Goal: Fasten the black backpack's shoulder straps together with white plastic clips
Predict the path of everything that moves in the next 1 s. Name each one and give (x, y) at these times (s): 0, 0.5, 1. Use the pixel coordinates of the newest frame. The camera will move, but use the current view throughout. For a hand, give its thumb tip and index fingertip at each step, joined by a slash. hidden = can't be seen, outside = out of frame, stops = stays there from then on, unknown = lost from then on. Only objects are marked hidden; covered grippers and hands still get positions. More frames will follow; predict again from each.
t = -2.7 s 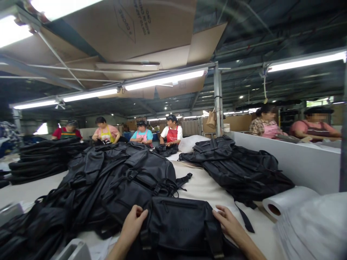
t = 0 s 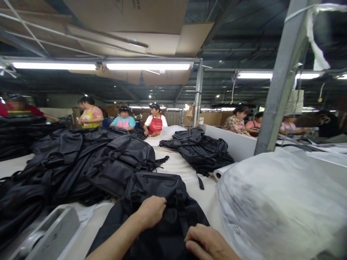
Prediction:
black backpack with top flap: (155, 225) (157, 219) (157, 214)
left hand: (165, 210)/(168, 211) (167, 221)/(166, 210) (169, 211)/(173, 200)
right hand: (189, 238)/(190, 246) (187, 205)/(187, 212) (184, 204)/(182, 198)

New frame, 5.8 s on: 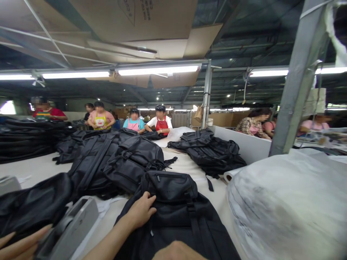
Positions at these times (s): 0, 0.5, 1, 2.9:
black backpack with top flap: (171, 225) (170, 218) (169, 211) (167, 231)
left hand: (155, 209)/(159, 198) (185, 206)/(187, 193) (168, 188)/(170, 188) outside

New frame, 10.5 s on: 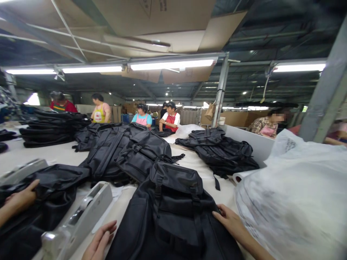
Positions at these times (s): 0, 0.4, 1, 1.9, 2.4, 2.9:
black backpack with top flap: (175, 220) (179, 226) (177, 225) (176, 221) (176, 210) (177, 209)
left hand: (108, 228)/(115, 223) (146, 220)/(149, 206) (147, 225)/(151, 229) (130, 201)/(135, 196) (128, 211)/(128, 204) unknown
right hand: (214, 210)/(212, 209) (203, 204)/(198, 190) (194, 213)/(188, 196) unknown

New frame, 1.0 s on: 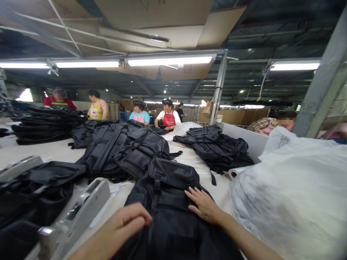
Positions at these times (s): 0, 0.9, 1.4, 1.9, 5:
black backpack with top flap: (173, 218) (173, 215) (173, 204) (174, 203) (170, 188)
left hand: (144, 217)/(148, 222) (128, 196)/(133, 192) (126, 206)/(126, 199) unknown

